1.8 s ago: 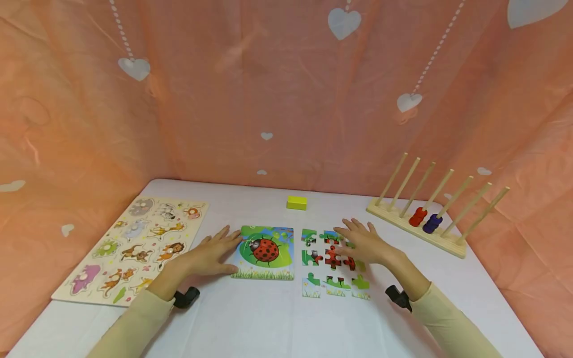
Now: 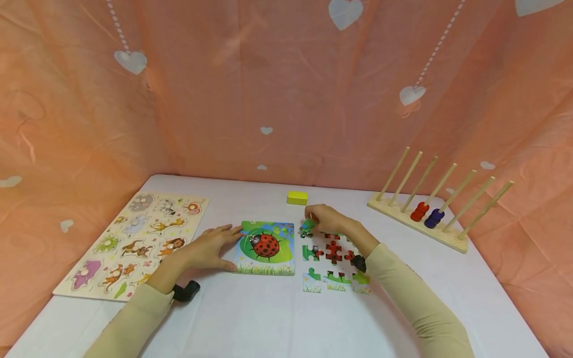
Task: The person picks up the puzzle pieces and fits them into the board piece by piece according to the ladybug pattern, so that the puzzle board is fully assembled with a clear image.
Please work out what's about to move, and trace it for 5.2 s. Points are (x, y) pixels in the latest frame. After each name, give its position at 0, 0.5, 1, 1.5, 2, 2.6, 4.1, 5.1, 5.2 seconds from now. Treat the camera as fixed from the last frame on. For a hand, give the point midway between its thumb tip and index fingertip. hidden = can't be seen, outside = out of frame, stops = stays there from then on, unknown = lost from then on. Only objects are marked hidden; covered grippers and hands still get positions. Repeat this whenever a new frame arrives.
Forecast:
green and blue corner puzzle piece: (307, 228) (281, 225) (250, 230) stops
right hand: (305, 228) (281, 224) (251, 230) (246, 230) (249, 248) unknown

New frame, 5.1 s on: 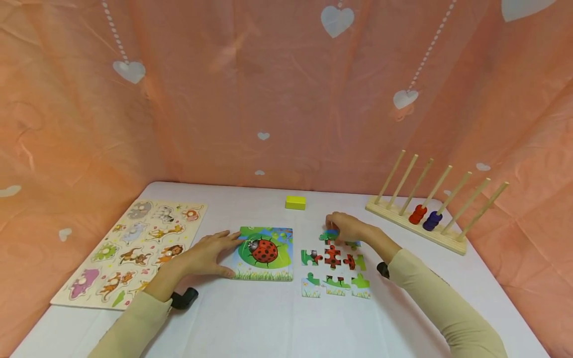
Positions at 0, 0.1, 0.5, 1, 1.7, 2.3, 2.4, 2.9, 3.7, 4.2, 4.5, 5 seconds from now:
blue, green and red edge puzzle piece: (329, 235) (329, 234) (317, 231) (279, 233) (267, 233) stops
right hand: (327, 238) (326, 238) (315, 228) (276, 229) (260, 234) (258, 233) (257, 236) (259, 255) (257, 256) (257, 254) (275, 240) (343, 239)

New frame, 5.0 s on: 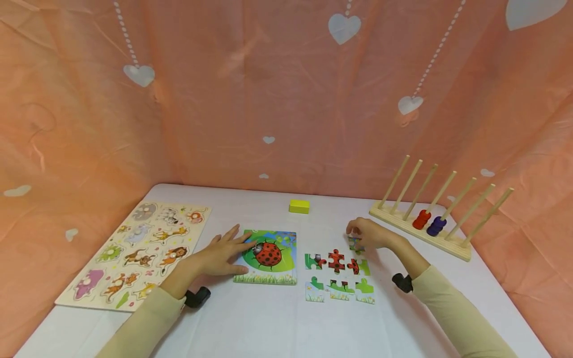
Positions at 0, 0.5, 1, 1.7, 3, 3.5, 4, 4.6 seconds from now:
blue leafy corner puzzle piece: (355, 242) (356, 242) (357, 242) (352, 241) (285, 241) (284, 239) (287, 239) (290, 238)
right hand: (347, 243) (353, 244) (355, 243) (349, 237) (278, 244) (276, 245) (277, 249) (278, 260)

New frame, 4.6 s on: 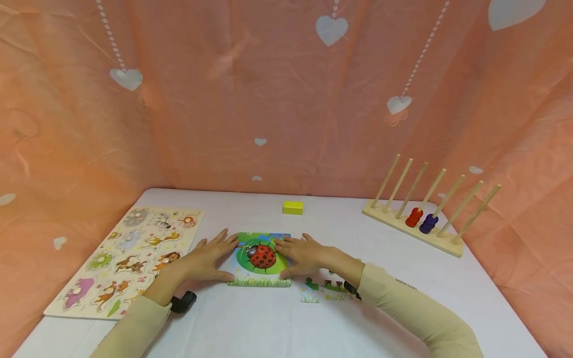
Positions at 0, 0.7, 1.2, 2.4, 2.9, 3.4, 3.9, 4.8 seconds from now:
green edge puzzle piece with ladybug face: hidden hidden (306, 261) (303, 259) (277, 254) (248, 251) (246, 255) (243, 255)
right hand: (272, 261) (275, 256) (302, 261) (296, 260) (273, 252) (244, 251) (242, 257) (240, 280)

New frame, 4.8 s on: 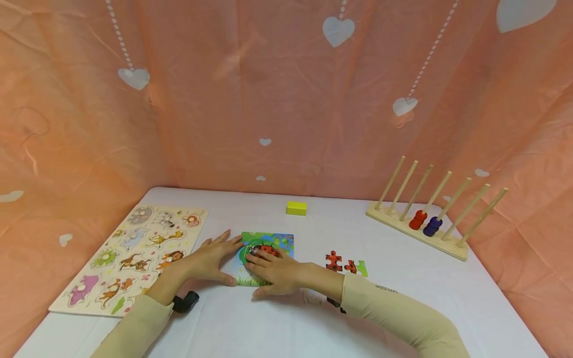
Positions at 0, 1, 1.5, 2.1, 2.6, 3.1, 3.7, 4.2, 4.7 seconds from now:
red black-spotted puzzle piece: (334, 261) (334, 261) (334, 261) (332, 261) (333, 260) (335, 257) (288, 246) (266, 254) (265, 256)
right hand: (244, 280) (244, 278) (307, 256) (325, 262) (326, 263) (326, 259) (281, 247) (263, 253) (258, 259)

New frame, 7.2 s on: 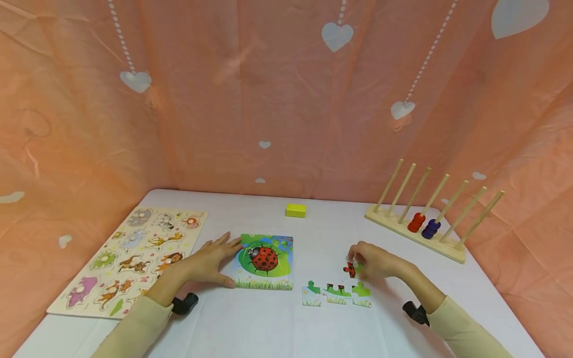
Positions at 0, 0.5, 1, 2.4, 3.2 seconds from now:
red and light green edge puzzle piece: (355, 268) (355, 268) (346, 265) (280, 258) (283, 258)
right hand: (351, 271) (350, 272) (340, 264) (272, 259) (270, 280)

